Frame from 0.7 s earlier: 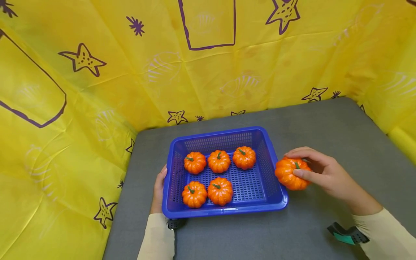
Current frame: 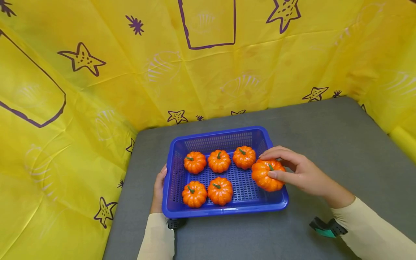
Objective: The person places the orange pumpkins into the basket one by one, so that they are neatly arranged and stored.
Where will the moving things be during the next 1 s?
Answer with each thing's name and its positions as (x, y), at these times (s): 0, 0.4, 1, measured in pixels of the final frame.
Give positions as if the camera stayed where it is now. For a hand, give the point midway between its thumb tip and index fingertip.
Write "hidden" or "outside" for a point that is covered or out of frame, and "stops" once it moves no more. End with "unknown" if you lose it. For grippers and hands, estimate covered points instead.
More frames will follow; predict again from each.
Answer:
small orange pumpkin: (268, 175) (256, 177) (245, 184)
right hand: (265, 169) (250, 172) (236, 181)

